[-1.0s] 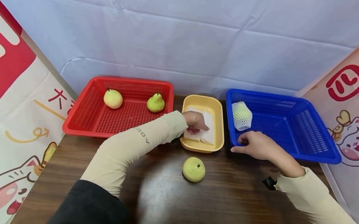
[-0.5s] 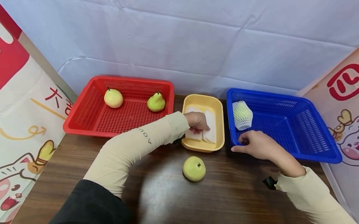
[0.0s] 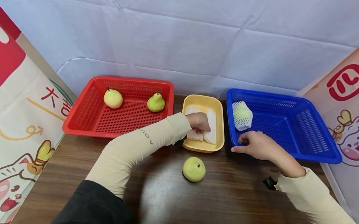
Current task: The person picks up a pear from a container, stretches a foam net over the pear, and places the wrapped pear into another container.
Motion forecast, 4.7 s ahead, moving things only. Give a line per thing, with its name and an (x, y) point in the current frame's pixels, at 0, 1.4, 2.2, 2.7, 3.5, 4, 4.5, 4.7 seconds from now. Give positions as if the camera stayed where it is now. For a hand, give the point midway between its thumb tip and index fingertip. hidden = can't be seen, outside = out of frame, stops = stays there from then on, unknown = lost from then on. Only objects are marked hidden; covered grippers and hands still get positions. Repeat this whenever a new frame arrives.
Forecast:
white foam net sleeve: (211, 126) (215, 106) (207, 102) (200, 109) (200, 110) (209, 112) (209, 114) (209, 115)
left hand: (211, 131) (207, 114) (200, 113) (194, 119) (195, 121) (203, 123) (204, 126) (205, 126)
right hand: (239, 150) (240, 150) (239, 149) (239, 149) (240, 134) (223, 139) (221, 134) (223, 135)

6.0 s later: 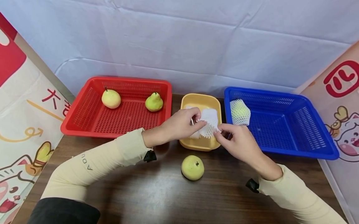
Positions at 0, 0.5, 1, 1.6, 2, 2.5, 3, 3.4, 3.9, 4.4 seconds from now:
white foam net sleeve: (208, 123) (207, 118) (210, 109) (206, 116) (205, 126) (202, 139) (202, 150) (200, 156) (197, 163) (198, 162)
left hand: (205, 124) (200, 117) (201, 116) (194, 127) (192, 137) (189, 150) (190, 159) (189, 163) (188, 165) (187, 167)
right hand: (222, 136) (225, 133) (227, 124) (224, 132) (221, 140) (223, 149) (219, 158) (217, 160) (215, 164) (213, 166)

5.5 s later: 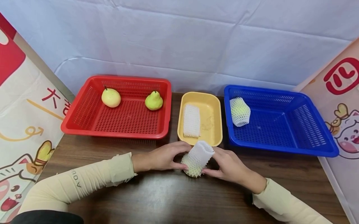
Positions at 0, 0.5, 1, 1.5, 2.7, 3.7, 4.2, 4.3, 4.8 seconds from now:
white foam net sleeve: (197, 159) (196, 160) (195, 163) stops
right hand: (206, 161) (204, 164) (205, 165) (204, 165) (200, 165) stops

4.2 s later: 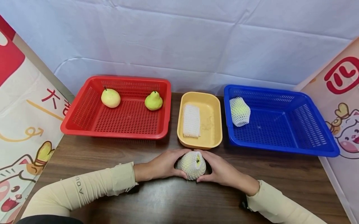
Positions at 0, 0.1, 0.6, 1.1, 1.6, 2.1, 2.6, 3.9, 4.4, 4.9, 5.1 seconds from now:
yellow-green pear: (193, 166) (193, 165) (194, 165) (196, 161) (197, 155) (198, 152) (199, 151) (209, 146) (218, 140) (239, 124) (251, 117)
white foam net sleeve: (192, 166) (192, 165) (193, 165) (196, 160) (197, 155) (198, 152) (198, 151) (208, 146) (217, 139) (238, 123) (250, 116)
left hand: (195, 165) (195, 164) (195, 163) (197, 159) (197, 154) (197, 149) (198, 149) (192, 144) (175, 133) (168, 135) (167, 136)
right hand: (199, 165) (199, 165) (199, 164) (202, 160) (204, 154) (204, 150) (204, 149) (214, 141) (223, 135) (242, 120) (255, 112)

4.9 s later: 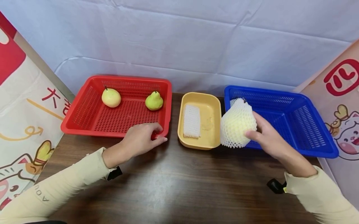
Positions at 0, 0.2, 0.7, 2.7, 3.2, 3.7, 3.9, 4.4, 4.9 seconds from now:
yellow-green pear: (240, 124) (252, 117) (268, 105) (261, 115) stops
white foam net sleeve: (238, 124) (250, 116) (266, 104) (261, 114) (261, 115) stops
right hand: (243, 121) (256, 113) (273, 101) (263, 112) (263, 114) unknown

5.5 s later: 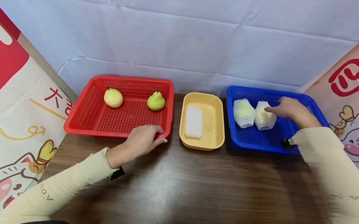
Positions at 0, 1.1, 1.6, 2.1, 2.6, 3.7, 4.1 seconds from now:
left hand: (169, 138) (169, 138) (169, 138) (169, 137) (169, 137) (161, 105) (154, 89)
right hand: (276, 106) (253, 129) (243, 146) stops

